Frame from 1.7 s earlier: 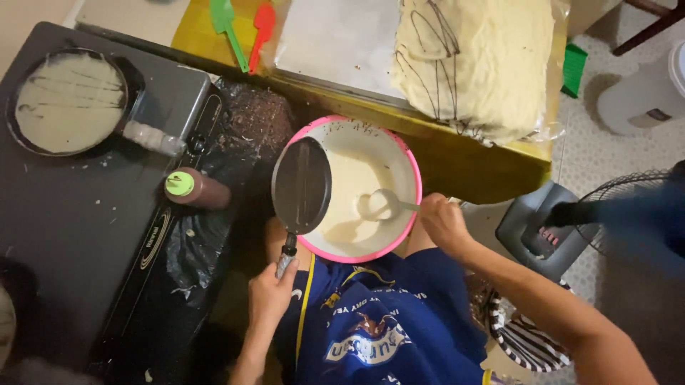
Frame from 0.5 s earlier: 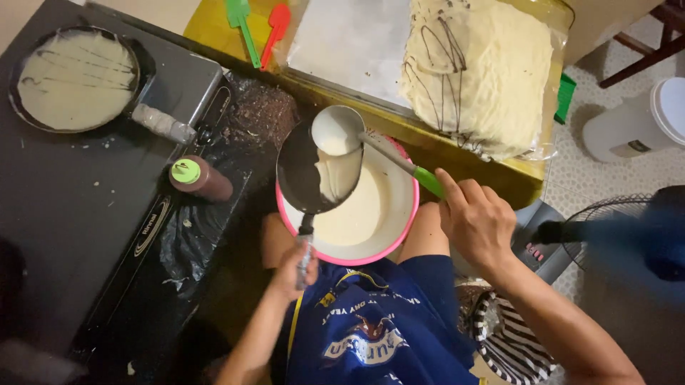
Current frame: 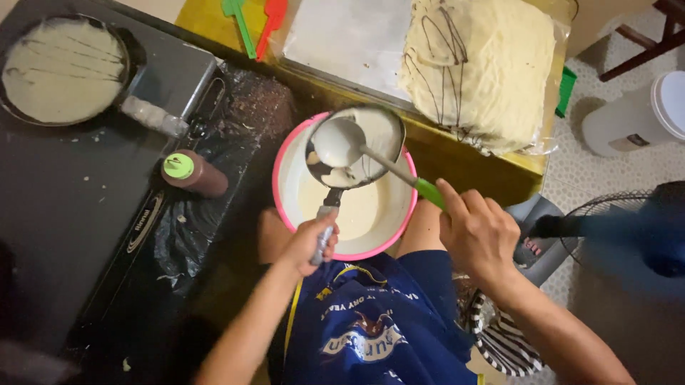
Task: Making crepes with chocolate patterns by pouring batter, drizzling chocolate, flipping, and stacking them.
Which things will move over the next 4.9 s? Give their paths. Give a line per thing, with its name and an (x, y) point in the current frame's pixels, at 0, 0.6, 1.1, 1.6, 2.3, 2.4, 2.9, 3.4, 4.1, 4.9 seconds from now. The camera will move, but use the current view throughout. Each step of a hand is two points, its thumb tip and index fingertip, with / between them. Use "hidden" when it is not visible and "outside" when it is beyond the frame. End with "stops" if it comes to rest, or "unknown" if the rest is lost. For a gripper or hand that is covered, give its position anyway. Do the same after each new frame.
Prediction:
small black frying pan: (355, 147) (378, 175) (387, 152) (376, 127) (406, 152) (408, 155) (408, 163) (350, 167) (292, 168) outside
ladle with green handle: (387, 165) (421, 159) (403, 153) (419, 164) (404, 149) (409, 141) (412, 148) (428, 171) (392, 222) (397, 227)
left hand: (334, 213)/(336, 231) (346, 252)/(337, 259) (374, 252)/(363, 257) (347, 230)/(336, 237) (356, 236)/(349, 247) (354, 236)/(347, 248) (352, 236)/(344, 249) (324, 240)/(302, 237) (306, 242)/(299, 237) outside
right hand: (453, 209)/(442, 186) (465, 208)/(465, 180) (473, 195)/(463, 174) (513, 204)/(483, 187) (471, 190)/(461, 170) (472, 186)/(464, 166) (476, 193)/(464, 172) (467, 209)/(468, 195) (394, 242)/(401, 228) (56, 295)/(56, 303)

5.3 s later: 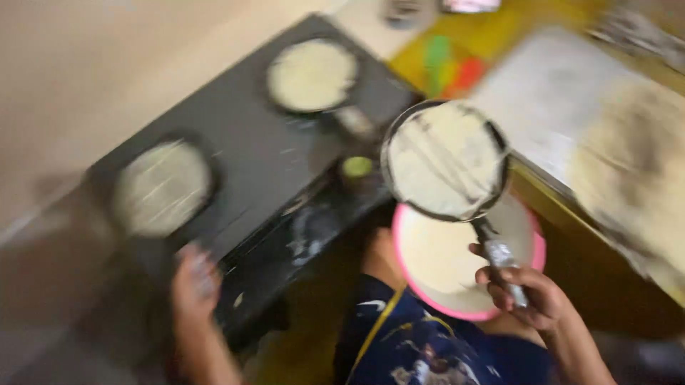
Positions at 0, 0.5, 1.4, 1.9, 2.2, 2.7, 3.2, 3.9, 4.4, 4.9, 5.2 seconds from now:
small black frying pan: (163, 188) (167, 191) (174, 196) stops
small black frying pan: (445, 160) (660, 131) (459, 97) (474, 71) (481, 53) (561, 25) (622, 42) outside (423, 32) (192, 208) (377, 221)
chocolate squeeze bottle with green cap: (358, 176) (358, 176) (358, 176) (358, 176) (358, 176) (358, 176) (358, 176) (358, 176) (358, 176) (351, 170) (458, 240)
chocolate-striped crepe: (445, 159) (503, 155) (592, 148) (592, 148) (592, 148) (565, 153) (601, 135) (636, 150) (627, 144) stops
right hand: (501, 273)/(484, 272) (656, 232)/outside (490, 193)/(494, 198) (556, 171)/(555, 178) (649, 186)/(652, 177) (582, 121)/(580, 122) (620, 114)/(619, 109) outside (524, 214)/(528, 187) (336, 189)/(357, 165) (443, 258)/(455, 221)

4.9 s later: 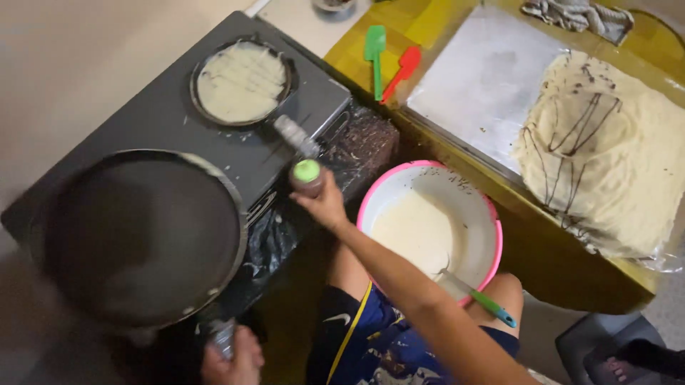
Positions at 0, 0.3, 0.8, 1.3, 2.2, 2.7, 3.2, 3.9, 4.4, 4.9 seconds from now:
small black frying pan: (141, 237) (338, 230) (440, 246) (351, 207) (390, 225) (426, 229) (430, 221) (421, 198) (453, 246) (462, 233)
ladle with green handle: (471, 292) (471, 292) (471, 292) (471, 292) (460, 280) (498, 270) (478, 251) (485, 255) (482, 241) (500, 242)
chocolate squeeze bottle with green cap: (308, 180) (421, 245) (485, 279) (444, 208) (287, 205) stops
left hand: (242, 327)/(249, 343) (340, 313)/(333, 331) (413, 313)/(399, 327) (346, 302)/(342, 314) (366, 302)/(356, 318) (376, 268)/(353, 269) (387, 258)/(379, 275) (403, 273)/(403, 289) (409, 274)/(396, 292) (406, 287)/(398, 302)
right hand: (296, 200)/(317, 172) (408, 265)/(418, 223) (489, 297)/(495, 260) (427, 228)/(456, 184) (490, 298)/(486, 300) (543, 307)/(542, 288) (536, 304)/(528, 280) (544, 317)/(537, 290) (516, 296)/(519, 268) (536, 301)/(542, 273)

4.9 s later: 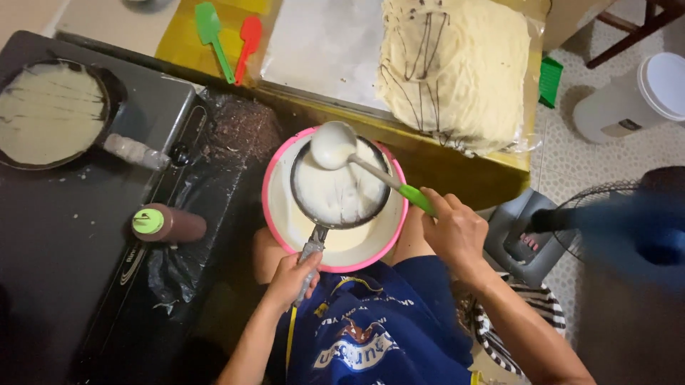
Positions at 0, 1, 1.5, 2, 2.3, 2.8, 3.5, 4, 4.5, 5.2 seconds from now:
small black frying pan: (51, 113) (51, 113) (51, 113) (51, 113) (52, 110) outside (460, 34) (421, 9) (128, 203) (270, 214)
small black frying pan: (340, 182) (309, 177) (333, 185) (323, 187) (310, 175) (91, 87) (47, 110) stops
ladle with green handle: (383, 176) (390, 234) stops
chocolate squeeze bottle with green cap: (170, 225) (170, 225) (170, 225) (170, 225) (170, 225) (170, 225) (170, 225) (170, 225) (240, 215) (345, 200)
chocolate-striped crepe: (51, 113) (51, 113) (51, 113) (51, 113) (51, 113) outside hidden hidden (414, 67) (414, 67)
left hand: (321, 252)/(320, 269) (292, 262)/(293, 278) (293, 252)/(274, 254) (286, 243)/(276, 250) (313, 258)/(304, 268) (172, 151)/(193, 165) (204, 181)/(250, 182) (308, 213)/(312, 210) (250, 287)/(237, 271) (285, 300)/(282, 309)
right hand: (429, 216)/(425, 190) (374, 214)/(374, 206) (476, 259)/(478, 250) (336, 201)/(330, 176) (129, 147)/(150, 138) (270, 90)/(266, 96) (473, 138)/(476, 115) (469, 96)/(474, 70) (242, 226)/(254, 241) (324, 225)/(340, 186)

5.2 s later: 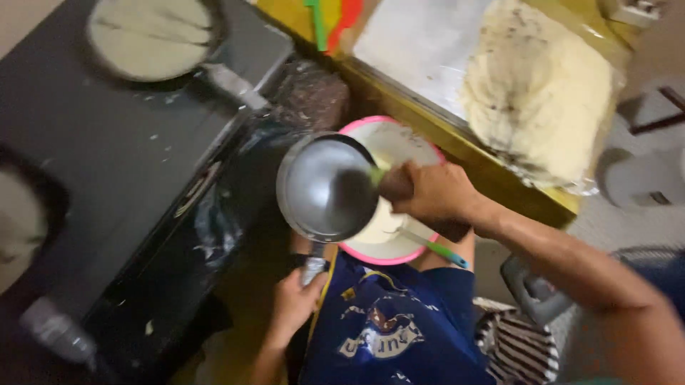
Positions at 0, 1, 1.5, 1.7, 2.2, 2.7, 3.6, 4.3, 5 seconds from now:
small black frying pan: (329, 187) (321, 161) (139, 206) (303, 175) (368, 176) (385, 173) (381, 144) (416, 180) (417, 178)
ladle with green handle: (426, 244) (426, 244) (426, 244) (426, 244) (440, 213) (434, 200) (443, 195) (457, 178) (426, 225)
chocolate squeeze bottle with green cap: (412, 192) (415, 155) (289, 155) (242, 155) stops
left hand: (325, 274)/(318, 282) (323, 259)/(321, 265) (253, 304)/(235, 304) (312, 281)/(301, 281) (332, 241)/(307, 247) (352, 223)/(339, 234) (372, 227)/(368, 236) (374, 245)/(362, 255) (353, 227)/(338, 231)
right hand: (390, 211)/(411, 178) (393, 166)/(419, 132) (266, 193)/(279, 144) (404, 227)/(408, 217) (467, 231)/(465, 228) (478, 237)/(476, 217) (493, 240)/(487, 218) (482, 228)/(489, 205) (456, 250)/(454, 240)

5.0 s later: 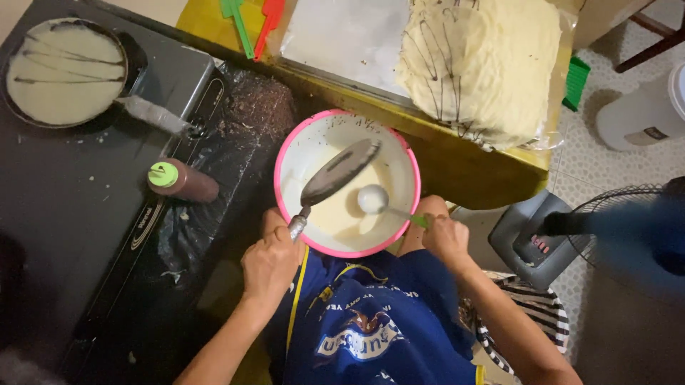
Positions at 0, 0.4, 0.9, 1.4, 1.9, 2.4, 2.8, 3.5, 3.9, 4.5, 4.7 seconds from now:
small black frying pan: outside outside outside outside (179, 128) (497, 27) (454, 39) (101, 237) (145, 254) (354, 197) (354, 195)
small black frying pan: (340, 172) (331, 187) (315, 182) (116, 196) outside hidden hidden outside outside hidden hidden
ladle with green handle: (398, 212) (392, 219) (398, 224) (404, 230) stops
chocolate squeeze bottle with green cap: (184, 182) (184, 182) (184, 182) (184, 182) (184, 182) (184, 182) (184, 182) (184, 182) (194, 168) (392, 197) (400, 190)
chocolate-striped crepe: outside outside outside outside (162, 134) hidden hidden (433, 57) stops
left hand: (298, 231)/(284, 238) (292, 235)/(287, 244) (302, 237)/(297, 226) (180, 294)/(184, 288) (26, 339)/(62, 338) unknown
right hand: (430, 231)/(428, 222) (420, 233)/(418, 226) (142, 312)/(160, 299) outside (263, 216)/(275, 230) (478, 144)/(494, 116) (501, 112)/(507, 77) (227, 235)/(242, 239) (183, 190)/(201, 161) (387, 203)/(380, 202) (391, 203)/(384, 203)

